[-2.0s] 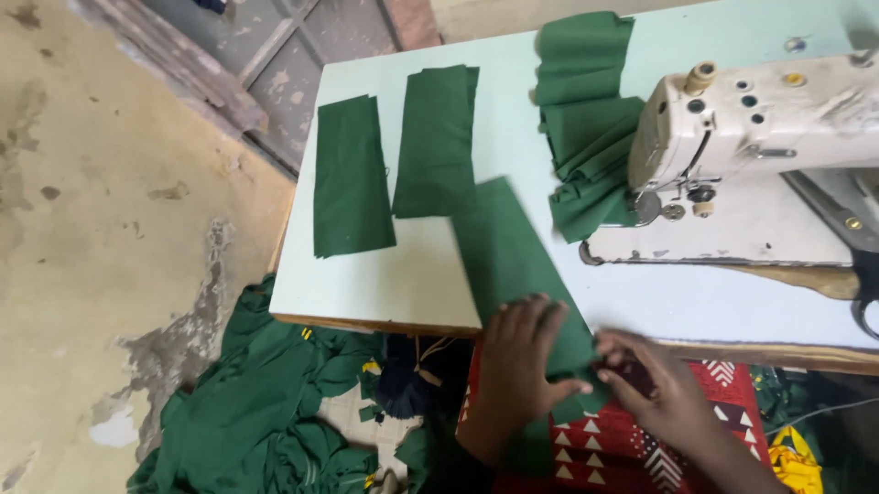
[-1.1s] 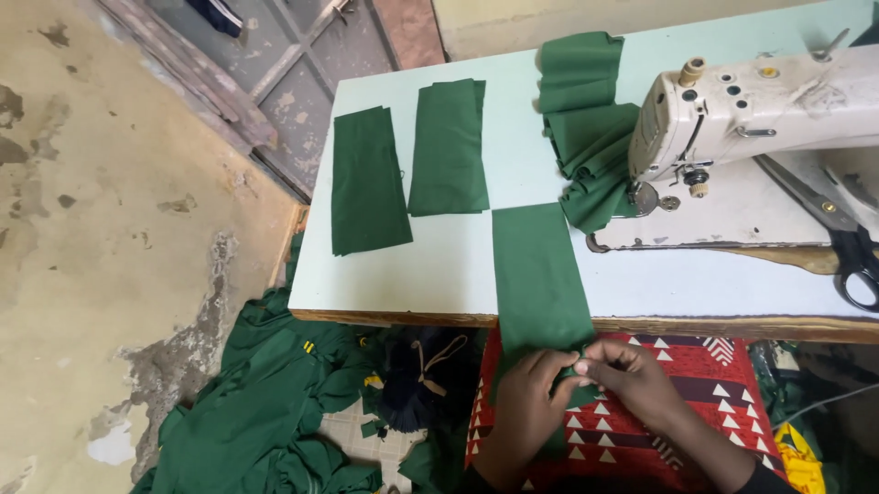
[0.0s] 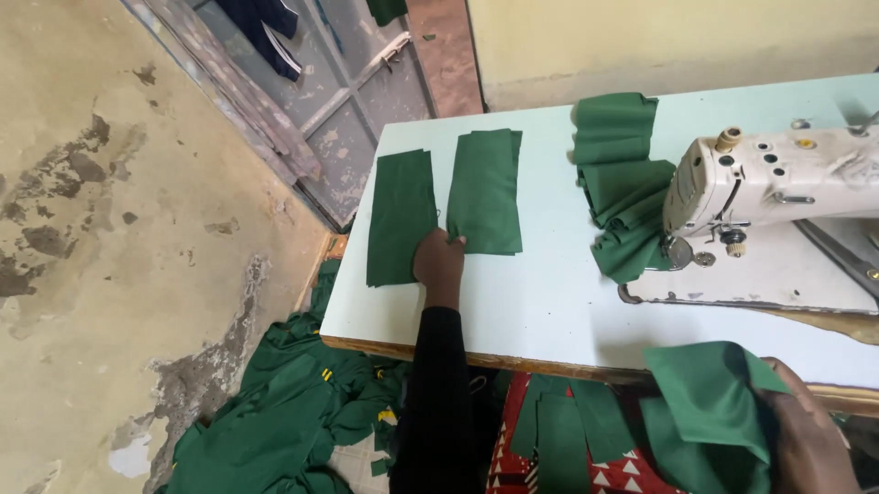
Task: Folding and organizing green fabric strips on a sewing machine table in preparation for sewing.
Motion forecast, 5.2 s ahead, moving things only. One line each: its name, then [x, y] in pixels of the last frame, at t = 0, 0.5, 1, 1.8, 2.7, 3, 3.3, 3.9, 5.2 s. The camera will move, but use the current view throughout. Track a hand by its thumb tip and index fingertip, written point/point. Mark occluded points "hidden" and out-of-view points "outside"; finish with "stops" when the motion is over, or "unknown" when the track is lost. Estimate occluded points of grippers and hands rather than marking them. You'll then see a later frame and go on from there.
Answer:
green fabric strip: [711, 412] [750, 421] outside outside outside [751, 401] [672, 361] [651, 402] [648, 347]
green fabric strip: [486, 192] [474, 197] [697, 458] [779, 429] [808, 446] [693, 343] [642, 325] [641, 400] [643, 346]
bunched chain of sewn green fabric: [621, 182] [621, 182] [621, 182] [621, 182] [621, 182] [621, 182] [621, 182] [621, 182] [634, 147]
left hand: [459, 238]/[447, 247] [446, 207]/[443, 225] [789, 426]/[801, 421] outside outside unknown
right hand: [760, 372]/[754, 367] [812, 371]/[785, 368] outside [795, 423]/[777, 394] [812, 473]/[805, 372] [715, 409]/[662, 351] [653, 448]/[664, 459] [635, 486]/[615, 470] [654, 398]/[628, 410]

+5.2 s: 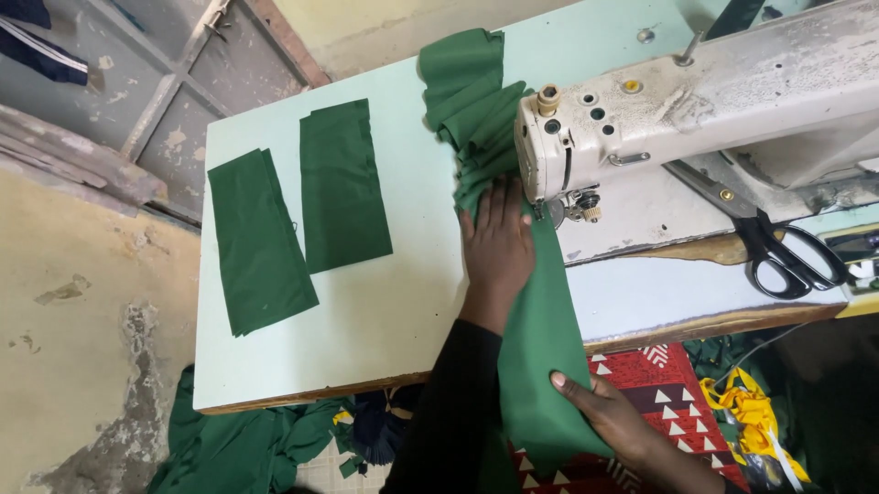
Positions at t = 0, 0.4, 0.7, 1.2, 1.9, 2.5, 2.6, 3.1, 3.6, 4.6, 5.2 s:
green fabric strip: [543, 322] [533, 290] [524, 271] [514, 240] [496, 203] stops
green fabric strip: [538, 322] [532, 290] [522, 272] [511, 241] [496, 203] stops
pair of green fabric strips: [343, 185] [343, 185] [343, 185] [343, 185] [343, 185] [444, 252] [471, 281] [543, 355] [622, 410] [624, 353] [634, 323]
bunched chain of sewn green fabric: [474, 110] [471, 77] [466, 73] [478, 85] stops
left hand: [525, 217]/[516, 182] [506, 151]/[492, 126] [497, 155]/[484, 126] [549, 293]/[544, 257] [431, 204]/[439, 189] [511, 329]/[502, 315] [547, 354]/[517, 361] [643, 436]/[605, 398] outside/[621, 487] outside unknown
right hand: [557, 375]/[538, 389] [559, 372]/[544, 374] [560, 369]/[548, 371] [554, 381]/[554, 412] [745, 313]/[760, 256] [633, 365]/[627, 337] [608, 389]/[598, 369] [619, 453]/[623, 438] [661, 458]/[676, 463] outside/[729, 412] unknown

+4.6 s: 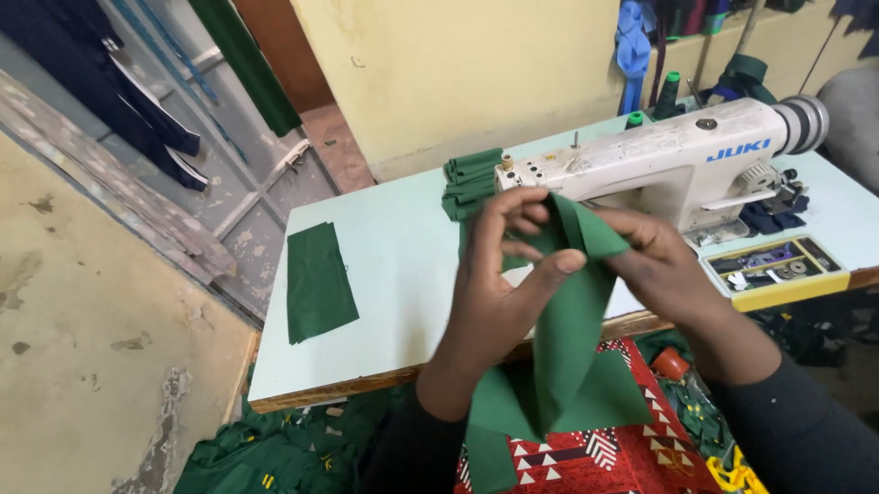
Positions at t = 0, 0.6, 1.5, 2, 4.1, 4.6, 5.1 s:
pair of green fabric strips: [570, 316] [560, 262] [499, 315] [522, 348] hidden [512, 333] [512, 333]
left hand: [569, 250]/[545, 198] [553, 132]/[581, 26] [483, 204]/[478, 195] [534, 287]/[529, 268] unknown
right hand: [587, 251]/[563, 231] [577, 105]/[553, 64] [516, 394]/[508, 387] [528, 432]/[525, 432] unknown

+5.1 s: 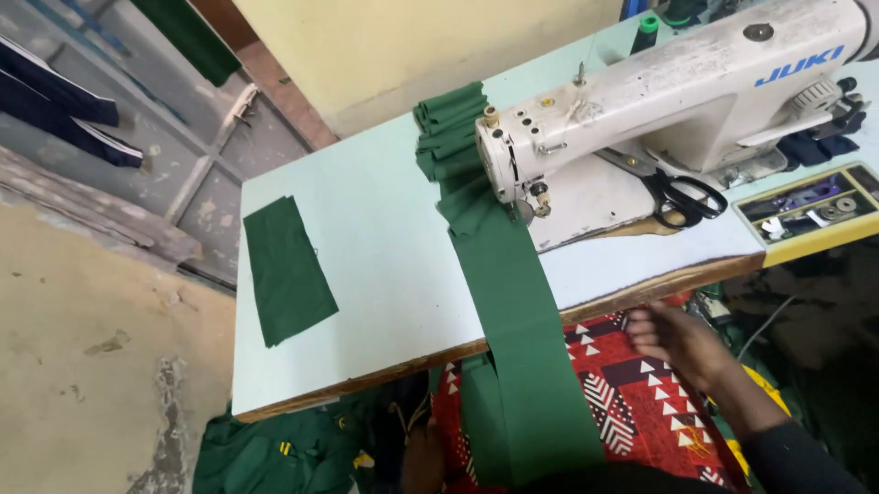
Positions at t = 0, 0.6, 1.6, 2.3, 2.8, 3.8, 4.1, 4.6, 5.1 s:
pair of green fabric strips: [519, 322] [538, 334] [521, 303] [522, 299] [513, 275] [495, 225] [485, 221] stops
layered green fabric strips: [287, 270] [287, 270] [287, 270] [287, 270] [287, 270] [287, 270] [287, 270] [286, 270] [330, 275]
tapered green fabric strip: hidden hidden hidden hidden hidden hidden hidden [287, 270] [333, 275]
right hand: [660, 307]/[637, 319] [557, 408]/[544, 397] [552, 391]/[540, 389] [555, 371]/[540, 377] [552, 401]/[540, 381] [529, 297]/[529, 258] [532, 299]/[527, 261] [529, 295]/[525, 259] [546, 325]/[532, 285]

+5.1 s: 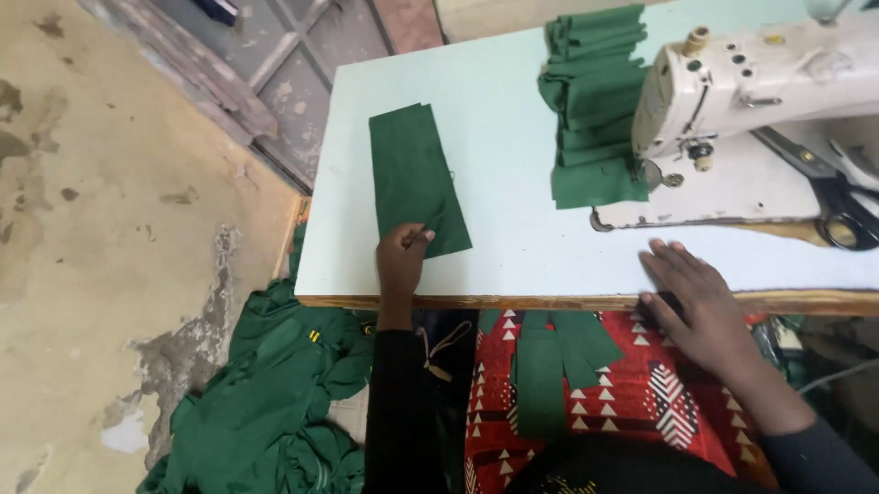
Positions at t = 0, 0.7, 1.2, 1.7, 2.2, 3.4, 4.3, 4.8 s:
layered green fabric strips: [418, 181] [691, 364] [780, 364] [729, 298] [841, 237] [706, 259] [603, 296] [614, 298]
tapered green fabric strip: [419, 182] [438, 163] stops
left hand: [428, 231]/[422, 233] [714, 319]/[669, 317] [805, 386]/[750, 368] [773, 203]/[743, 227] outside [785, 136]/[781, 118] [628, 188]/[623, 173] [653, 233]/[643, 192]
right hand: [647, 296]/[645, 250] [670, 342]/[664, 330] [731, 321]/[736, 324] [811, 323]/[798, 236] outside/[810, 120] [727, 231]/[710, 185] [603, 387]/[602, 381] [604, 369]/[601, 364]

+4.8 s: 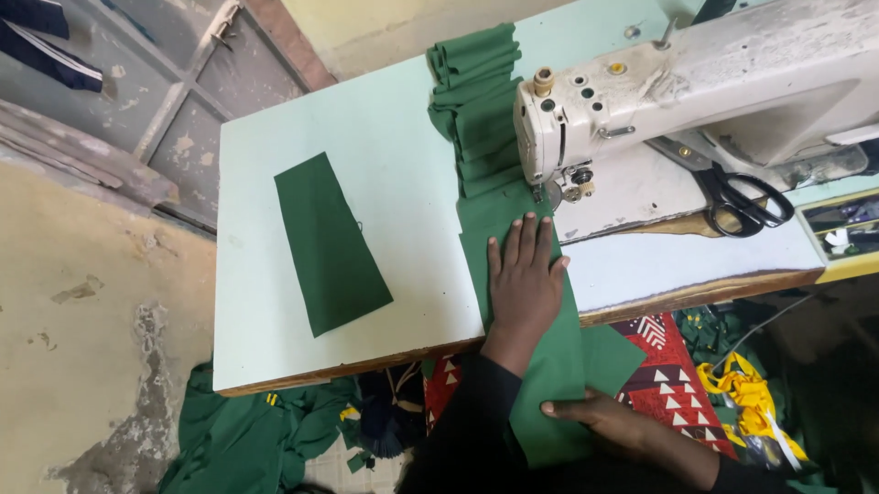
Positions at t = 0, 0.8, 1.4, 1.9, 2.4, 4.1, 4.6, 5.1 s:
layered green fabric strips: [538, 336] [540, 312] [537, 295] [527, 253] [518, 218] hidden hidden hidden
small green fabric piece: hidden hidden hidden hidden hidden [350, 334] [343, 352] [377, 429]
left hand: [565, 259]/[547, 220] [558, 254]/[533, 214] [549, 219]/[516, 133] [565, 309]/[561, 275] [542, 234]/[538, 205] [361, 353]/[363, 353] [355, 366]/[349, 367] [381, 423]/[383, 410]
right hand: [547, 406]/[548, 392] [549, 347]/[551, 345] [560, 344]/[543, 343] [568, 336]/[565, 384] [557, 328]/[534, 363] [394, 354]/[386, 353] [373, 386]/[373, 375] [355, 430]/[312, 404]

